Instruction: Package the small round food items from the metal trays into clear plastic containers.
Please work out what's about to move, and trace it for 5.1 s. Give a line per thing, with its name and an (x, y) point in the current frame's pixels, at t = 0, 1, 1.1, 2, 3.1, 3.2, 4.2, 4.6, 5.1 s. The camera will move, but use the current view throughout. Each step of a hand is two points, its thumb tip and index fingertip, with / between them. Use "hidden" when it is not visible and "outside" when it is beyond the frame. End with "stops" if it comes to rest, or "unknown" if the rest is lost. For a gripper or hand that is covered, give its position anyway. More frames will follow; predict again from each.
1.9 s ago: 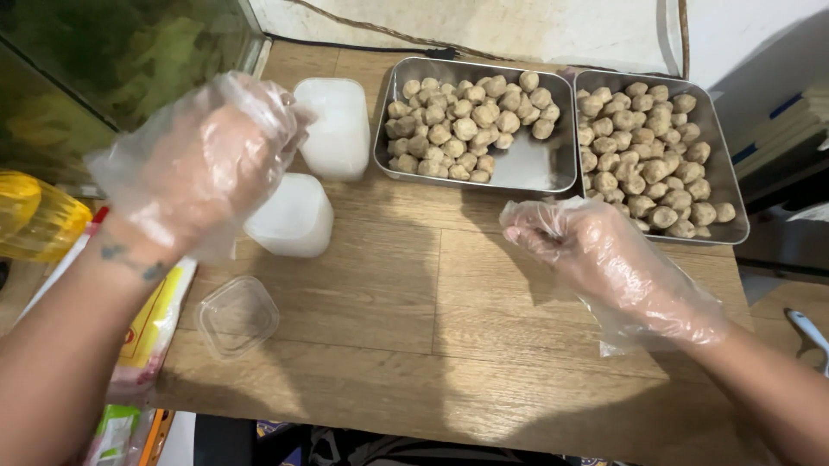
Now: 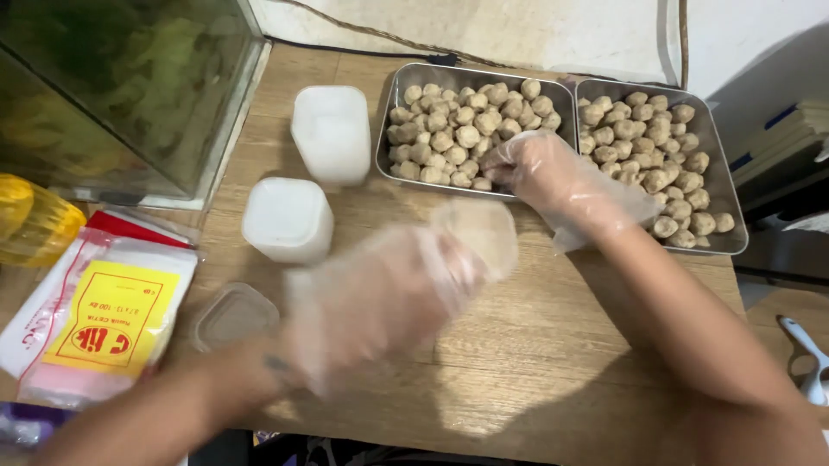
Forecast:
small clear plastic container: (477, 238) (488, 266) (487, 264) (488, 264) (498, 261) (498, 261) (491, 265) (494, 270) (482, 272)
round beige food ball: hidden hidden hidden hidden hidden hidden hidden (514, 148) (498, 211)
left hand: (437, 270)/(447, 271) (483, 291)/(475, 300) (484, 289)/(478, 294) (474, 289)/(497, 277) (497, 297)/(491, 270) (503, 307)/(491, 247) (487, 309)/(492, 240) (481, 315)/(490, 242) (488, 302)/(507, 243)
right hand: (491, 176)/(484, 172) (500, 249)/(504, 246) (504, 222)/(511, 222) (519, 246)/(493, 237) (544, 171)/(552, 171) (538, 178)/(546, 170) (476, 198)/(482, 181) (492, 172)/(492, 155) (509, 280)/(498, 279)

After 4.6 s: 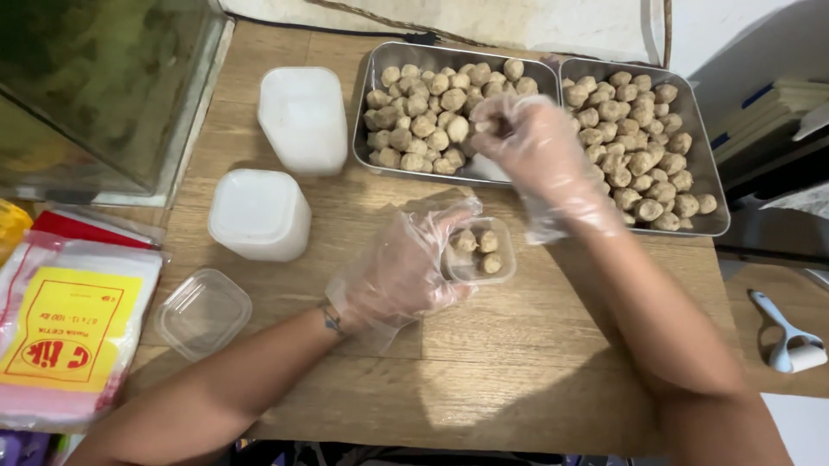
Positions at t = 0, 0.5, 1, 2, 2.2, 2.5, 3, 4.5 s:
clear plastic lid: (203, 313) (203, 313) (203, 313) (253, 342) (408, 284) (462, 269) (485, 261) hidden
round beige food ball: (496, 126) (482, 190) (464, 269) (464, 269) (464, 269) hidden hidden hidden
left hand: (468, 297)/(475, 223) (475, 284)/(492, 223) (369, 240)/(350, 254) (307, 309)/(318, 303) (362, 278)/(413, 240) (428, 271)/(461, 224) (426, 246)/(465, 180) (507, 312)/(516, 320)
right hand: (474, 151)/(474, 133) (495, 260)/(484, 260) (503, 223)/(506, 247) (536, 184)/(527, 199) (463, 245)/(426, 231) (466, 335)/(392, 234) (484, 317)/(464, 214) (365, 83)/(391, 107)

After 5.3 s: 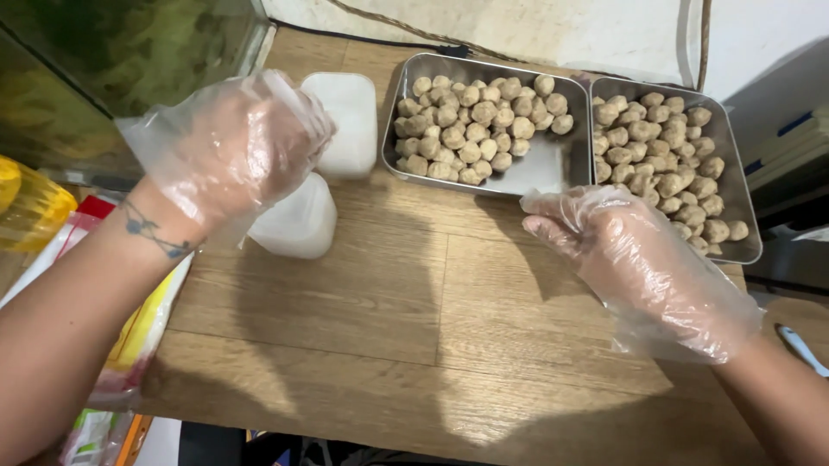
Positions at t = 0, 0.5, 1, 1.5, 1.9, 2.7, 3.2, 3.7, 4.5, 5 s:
small clear plastic container: (338, 105) (327, 82) (533, 278) (517, 268) (504, 265) (513, 262) (508, 266) (506, 263) (513, 263) (506, 261)
left hand: (288, 116)/(273, 117) (298, 70)/(294, 85) (519, 320)/(526, 308) (508, 292)/(493, 296) (507, 289)/(509, 279) (517, 300)/(499, 280) (512, 305)/(515, 249) (505, 297)/(510, 253) (503, 294)/(510, 254) (506, 295)/(504, 266)
right hand: (575, 231)/(591, 226) (547, 246)/(540, 233) (536, 159)/(514, 146) (525, 177)/(533, 171) (534, 263)/(521, 259) (521, 182)/(516, 165) (538, 257)/(515, 233) (502, 278)/(515, 287) (546, 249)/(525, 242) (531, 261)/(524, 278)

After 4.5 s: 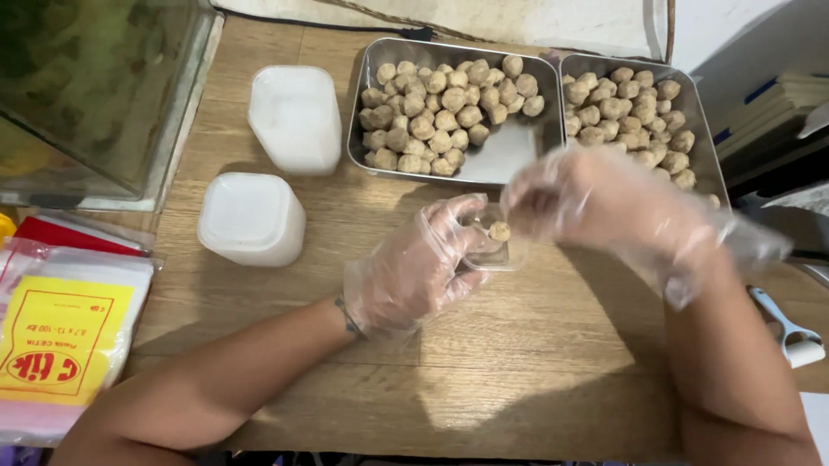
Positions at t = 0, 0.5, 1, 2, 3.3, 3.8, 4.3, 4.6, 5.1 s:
clear plastic lid: hidden hidden hidden hidden (251, 209) (246, 208) (486, 172) (505, 220) (488, 228)
left hand: (483, 273)/(487, 233) (486, 274)/(482, 245) (496, 282)/(489, 205) (479, 273)/(482, 204) (235, 258)/(271, 177) (267, 258)/(276, 159) (453, 247)/(493, 110) (443, 229)/(450, 186) (450, 230)/(460, 208)
right hand: (522, 225)/(501, 219) (508, 238)/(503, 256) (473, 164)/(479, 148) (501, 193)/(478, 192) (563, 143)/(568, 139) (558, 138)/(557, 138) (484, 183)/(473, 142) (529, 213)/(513, 187) (522, 231)/(507, 211)

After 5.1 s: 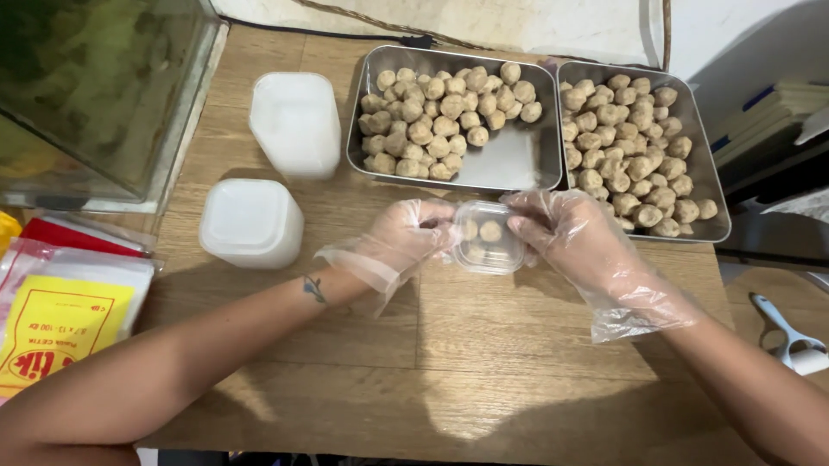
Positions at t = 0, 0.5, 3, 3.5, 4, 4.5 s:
small clear plastic container: (488, 241) (528, 261) hidden hidden hidden hidden
clear plastic lid: (488, 234) (527, 255) hidden hidden hidden hidden
small clear plastic container: hidden (293, 104) (483, 206) (487, 242) stops
left hand: (450, 236)/(460, 214) (511, 269)/(518, 255) (459, 230)/(446, 254) (478, 280)/(467, 276) (478, 291)/(480, 274) (494, 297)/(490, 254)
right hand: (521, 237)/(507, 217) (515, 131)/(510, 140) (485, 127)/(475, 123) (484, 177)/(472, 170) (498, 233)/(499, 254) (537, 90)/(533, 137)

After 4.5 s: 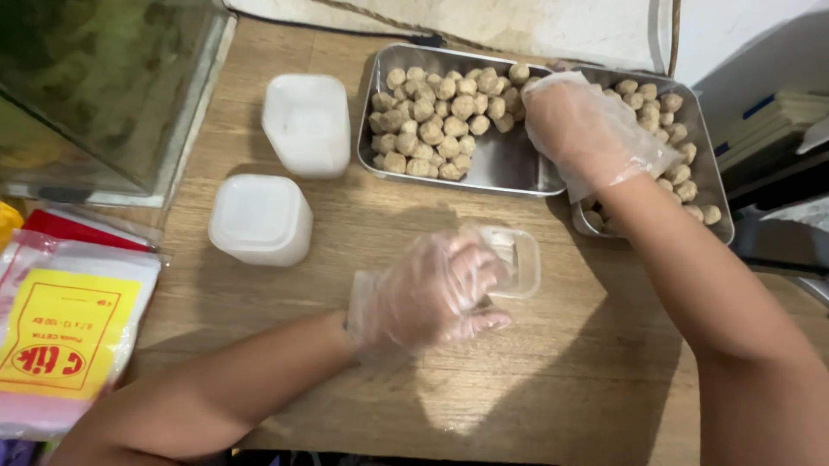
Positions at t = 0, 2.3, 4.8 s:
small clear plastic container: (506, 261) (504, 254) (486, 274)
clear plastic lid: hidden (257, 209) (489, 256)
left hand: (509, 313)/(505, 269) (494, 292)/(490, 249) (457, 255)/(480, 240)
right hand: (555, 107)/(550, 153) (585, 211)/(532, 97) (517, 235)/(500, 232)

